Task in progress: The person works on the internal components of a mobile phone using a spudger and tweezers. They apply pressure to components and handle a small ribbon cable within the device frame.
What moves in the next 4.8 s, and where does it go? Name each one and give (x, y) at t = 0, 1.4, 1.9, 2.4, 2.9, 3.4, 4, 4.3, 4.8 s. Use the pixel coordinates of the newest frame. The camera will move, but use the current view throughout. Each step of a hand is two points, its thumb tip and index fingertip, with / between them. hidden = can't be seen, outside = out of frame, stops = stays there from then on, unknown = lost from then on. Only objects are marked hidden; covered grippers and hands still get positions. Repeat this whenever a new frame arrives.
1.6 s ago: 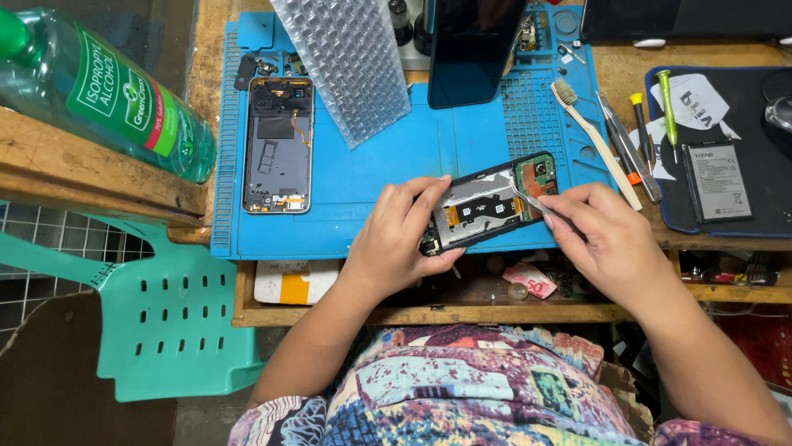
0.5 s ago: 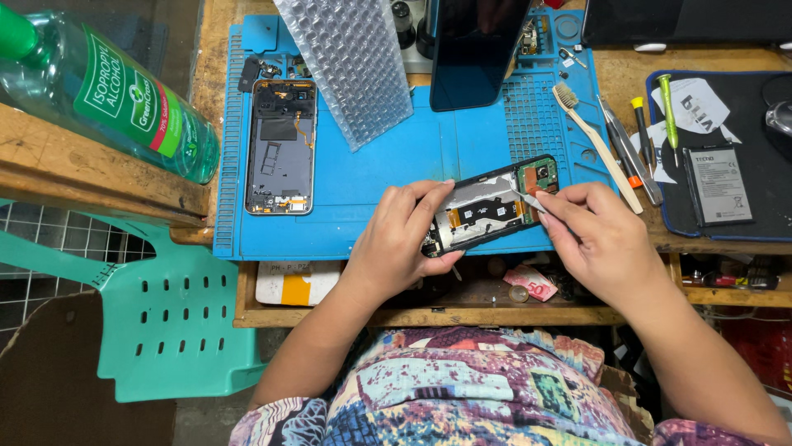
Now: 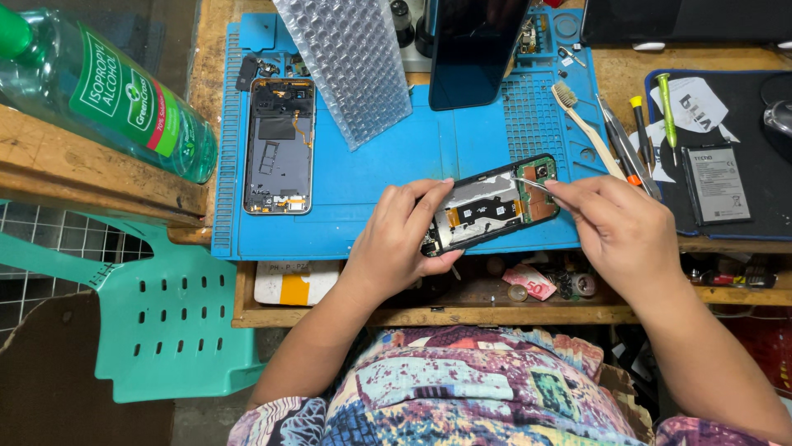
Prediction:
right hand: (571, 205)/(551, 185) (531, 192)/(525, 176) (536, 192)/(524, 176) (533, 195)/(523, 182) (530, 192)/(523, 177) (531, 197)/(518, 186) (536, 200)/(523, 186) (530, 196)/(519, 182) (531, 199)/(514, 184)

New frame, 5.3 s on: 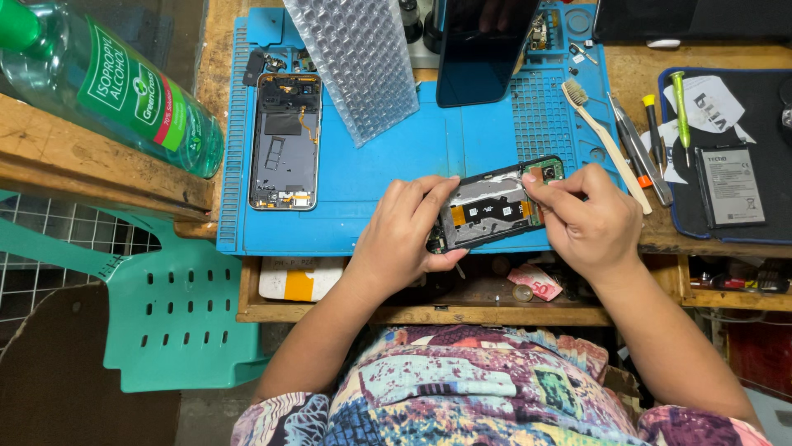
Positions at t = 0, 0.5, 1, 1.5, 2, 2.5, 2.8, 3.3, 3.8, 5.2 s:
curved metal tweezers: (553, 201) (555, 199) (553, 202) (536, 211) (505, 209) (497, 208) (495, 208) (496, 196) stops
left hand: (458, 255)/(453, 177) (457, 255)/(453, 178) (458, 255)/(453, 177) (461, 257)/(437, 154) (458, 259)/(435, 153) (457, 255)/(435, 162) (457, 256)/(436, 163) stops
right hand: (543, 198)/(527, 182) (545, 194)/(529, 177) (543, 199)/(526, 181) (524, 211)/(516, 192) (501, 206)/(489, 193) (503, 207)/(482, 196) (500, 206)/(480, 196) stops

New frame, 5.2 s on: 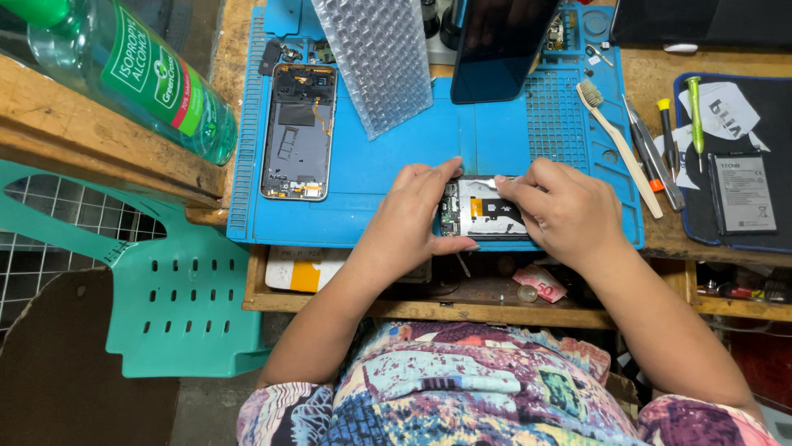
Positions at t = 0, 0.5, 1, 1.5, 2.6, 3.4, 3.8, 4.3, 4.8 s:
curved metal tweezers: (512, 195) (513, 193) (512, 194) (509, 195) (564, 184) (492, 254) (489, 261) stops
right hand: (514, 198)/(500, 190) (518, 197)/(498, 186) (520, 197)/(498, 186) (519, 200)/(496, 187) (558, 196)/(556, 173) (482, 263)/(480, 248) stops

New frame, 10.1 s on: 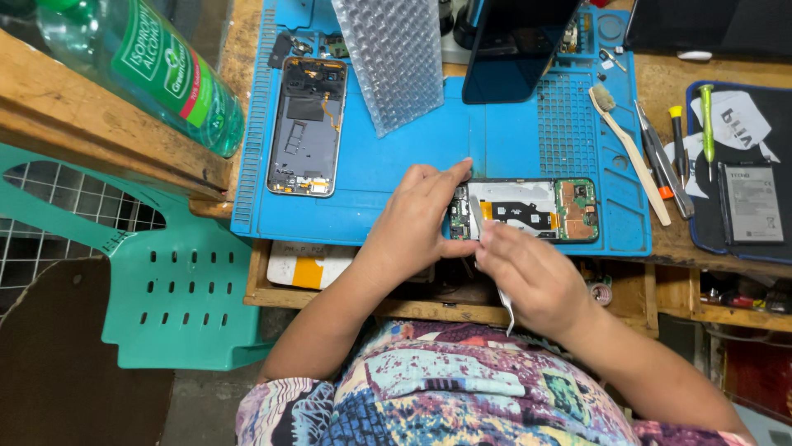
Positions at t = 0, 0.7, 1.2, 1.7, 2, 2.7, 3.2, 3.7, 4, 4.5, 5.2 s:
curved metal tweezers: (493, 261) (496, 264) (498, 256) (498, 252) (503, 252) (501, 264) (502, 255) (503, 251) (503, 260) (504, 250) (507, 261)
right hand: (490, 266)/(483, 251) (493, 263)/(486, 245) (491, 260)/(488, 242) (495, 260)/(487, 242) (505, 263)/(492, 241) (502, 269)/(492, 253) (496, 262)/(491, 244) (495, 259)/(494, 241) (497, 265)/(494, 249) (500, 258)/(497, 240) (500, 265)/(499, 247)

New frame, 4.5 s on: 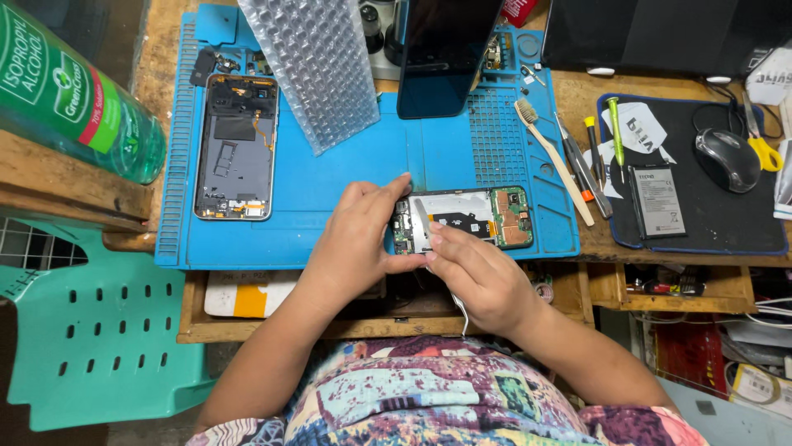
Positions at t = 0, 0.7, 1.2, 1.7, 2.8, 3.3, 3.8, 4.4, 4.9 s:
curved metal tweezers: (442, 264) (445, 275) (452, 286) (441, 279) (441, 274) (543, 245) (476, 225) (459, 225) (449, 221)
right hand: (439, 272)/(435, 255) (440, 279)/(437, 262) (439, 289)/(434, 267) (431, 283)/(425, 255) (429, 274)/(421, 249) (530, 225)/(521, 199) (477, 225)/(458, 202) (466, 237)/(453, 207) (463, 239)/(444, 206)

